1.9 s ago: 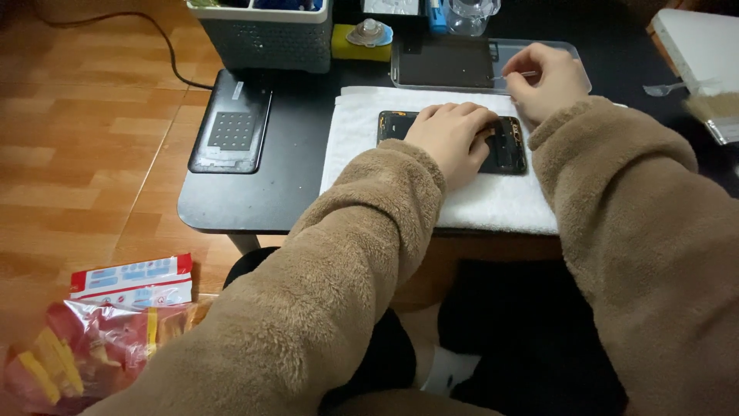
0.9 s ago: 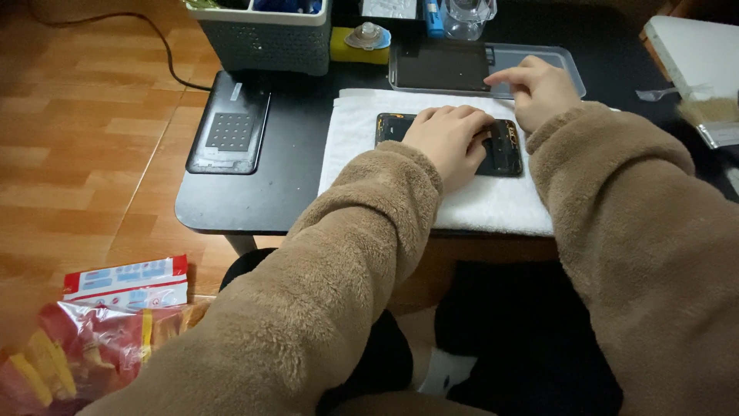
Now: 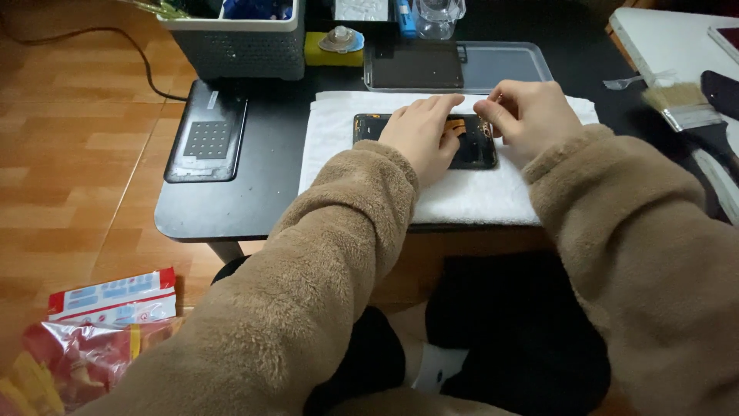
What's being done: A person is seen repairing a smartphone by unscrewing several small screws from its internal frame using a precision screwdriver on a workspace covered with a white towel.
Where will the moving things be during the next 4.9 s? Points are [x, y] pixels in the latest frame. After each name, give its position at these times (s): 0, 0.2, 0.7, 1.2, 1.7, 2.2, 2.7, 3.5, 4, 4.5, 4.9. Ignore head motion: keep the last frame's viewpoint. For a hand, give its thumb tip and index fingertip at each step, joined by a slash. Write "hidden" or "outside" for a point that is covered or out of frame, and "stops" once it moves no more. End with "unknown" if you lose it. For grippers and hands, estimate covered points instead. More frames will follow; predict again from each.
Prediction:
small silver precision screwdriver: [497, 110] [496, 110] [497, 105] [492, 103] [486, 107] [484, 105] [482, 103] hidden hidden [482, 97] [482, 96]
left hand: [450, 133]/[463, 100] [452, 134]/[463, 103] [454, 134]/[464, 105] [452, 136]/[463, 107] [452, 136]/[463, 108] [454, 137]/[461, 114] stops
right hand: [477, 105]/[485, 117] [476, 102]/[486, 117] [472, 100]/[496, 124] [467, 97]/[496, 122] [473, 115]/[488, 119] [464, 97]/[475, 114] [469, 100]/[484, 108] [476, 104]/[476, 90] [473, 96]/[482, 99] [487, 114]/[477, 94] [480, 111]/[475, 93]

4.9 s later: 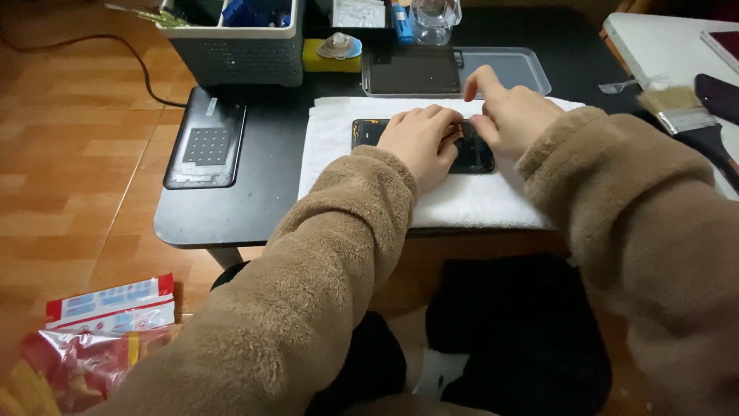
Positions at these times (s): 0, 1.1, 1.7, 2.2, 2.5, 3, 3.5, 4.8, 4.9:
small silver precision screwdriver: [479, 102] [483, 119] [484, 81] [477, 77] [480, 79] [482, 81] [484, 79] [500, 120] [499, 120]
left hand: [453, 140]/[459, 125] [467, 151]/[462, 129] [465, 145]/[462, 126] [462, 142]/[460, 121] stops
right hand: [477, 117]/[472, 99] [486, 107]/[477, 116] [481, 79]/[480, 78] [475, 77]/[477, 75] [470, 78]/[474, 80] [473, 79]/[475, 82] [475, 78]/[477, 81] [492, 108]/[493, 125] [490, 109]/[492, 125]

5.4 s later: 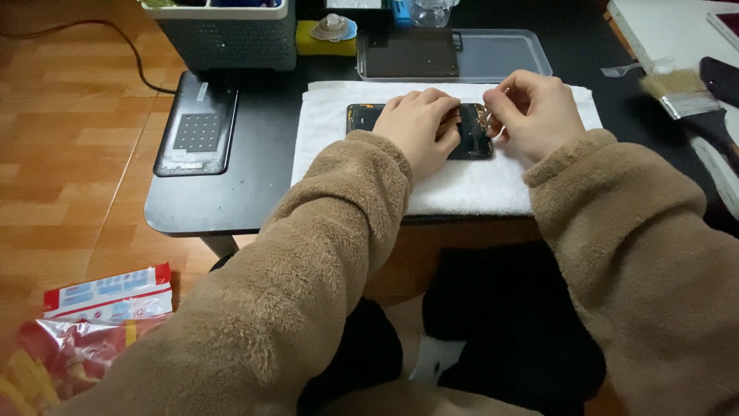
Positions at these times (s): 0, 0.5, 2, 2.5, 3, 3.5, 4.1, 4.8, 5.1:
small silver precision screwdriver: [498, 104] [496, 105] [496, 105] [494, 108] [491, 105] [490, 102] [477, 115] [473, 102] [473, 102]
left hand: [455, 126]/[459, 106] [454, 127]/[458, 107] [452, 126]/[457, 102] [442, 117]/[452, 91] [447, 119]/[452, 96] [449, 119]/[454, 98] [447, 123]/[453, 102] [451, 125]/[453, 112] [452, 121]/[452, 113]
right hand: [486, 94]/[489, 107] [488, 94]/[490, 112] [492, 92]/[488, 105] [482, 97]/[484, 112] [479, 96]/[485, 114] [468, 101]/[494, 121] [486, 115]/[475, 121] [474, 115]/[466, 101] [465, 99]/[491, 123]

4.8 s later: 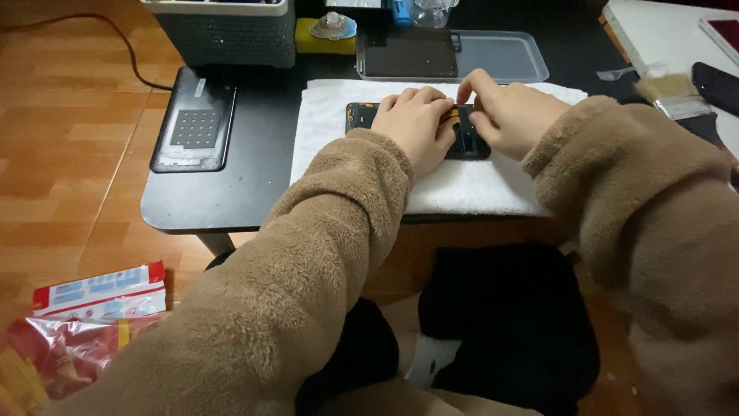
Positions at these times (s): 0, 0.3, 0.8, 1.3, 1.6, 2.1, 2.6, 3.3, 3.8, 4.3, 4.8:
small silver precision screwdriver: [472, 103] [472, 103] [472, 102] [474, 100] [469, 101] [474, 102] [472, 101] [486, 103] [491, 99] [464, 52] [475, 55]
right hand: [473, 115]/[466, 102] [465, 99]/[490, 124] [480, 114]/[470, 107] [480, 111]/[468, 98] [470, 106]/[467, 104] [482, 116]/[465, 94] [474, 113]/[464, 100] [473, 112]/[476, 116] [480, 99]/[479, 110] [461, 42]/[461, 52] [466, 54]/[466, 59]

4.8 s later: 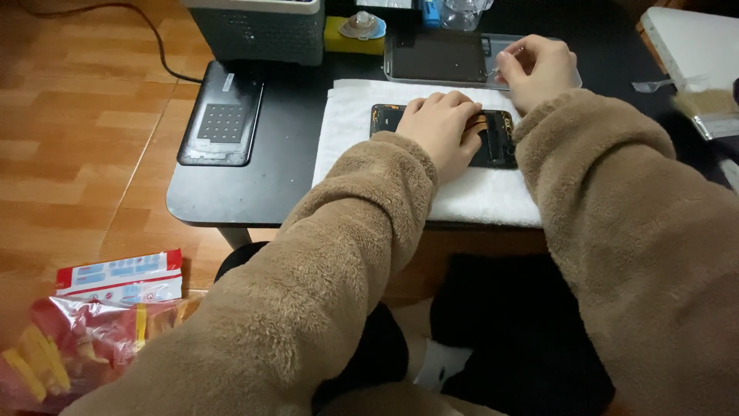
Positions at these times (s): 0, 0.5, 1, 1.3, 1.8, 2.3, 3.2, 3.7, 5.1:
small silver precision screwdriver: [508, 60] [508, 62] [508, 61] [511, 64] [511, 66] [512, 63] [530, 117] [529, 122] [516, 134]
right hand: [499, 58]/[499, 63] [501, 57]/[500, 63] [498, 58]/[497, 64] [502, 59]/[500, 64] [502, 62]/[500, 66] [504, 58]/[501, 67] [513, 109]/[515, 126] [513, 117]/[519, 135] [504, 135]/[514, 144]

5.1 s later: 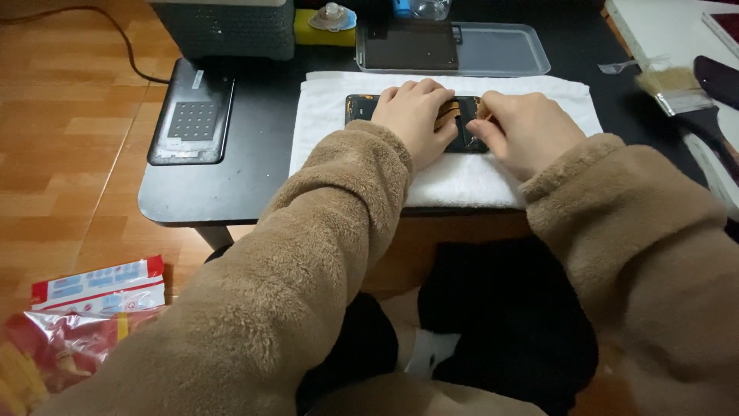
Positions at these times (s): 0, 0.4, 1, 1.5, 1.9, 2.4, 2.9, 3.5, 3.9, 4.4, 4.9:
right hand: [474, 121]/[485, 129] [482, 130]/[475, 127] [480, 129]/[466, 107] [482, 127]/[468, 105] [472, 120]/[467, 107] [461, 113]/[470, 113] [481, 130]/[470, 109] [483, 127]/[468, 109] [470, 121]/[470, 116] [479, 126]/[466, 110] [478, 125]/[469, 110]

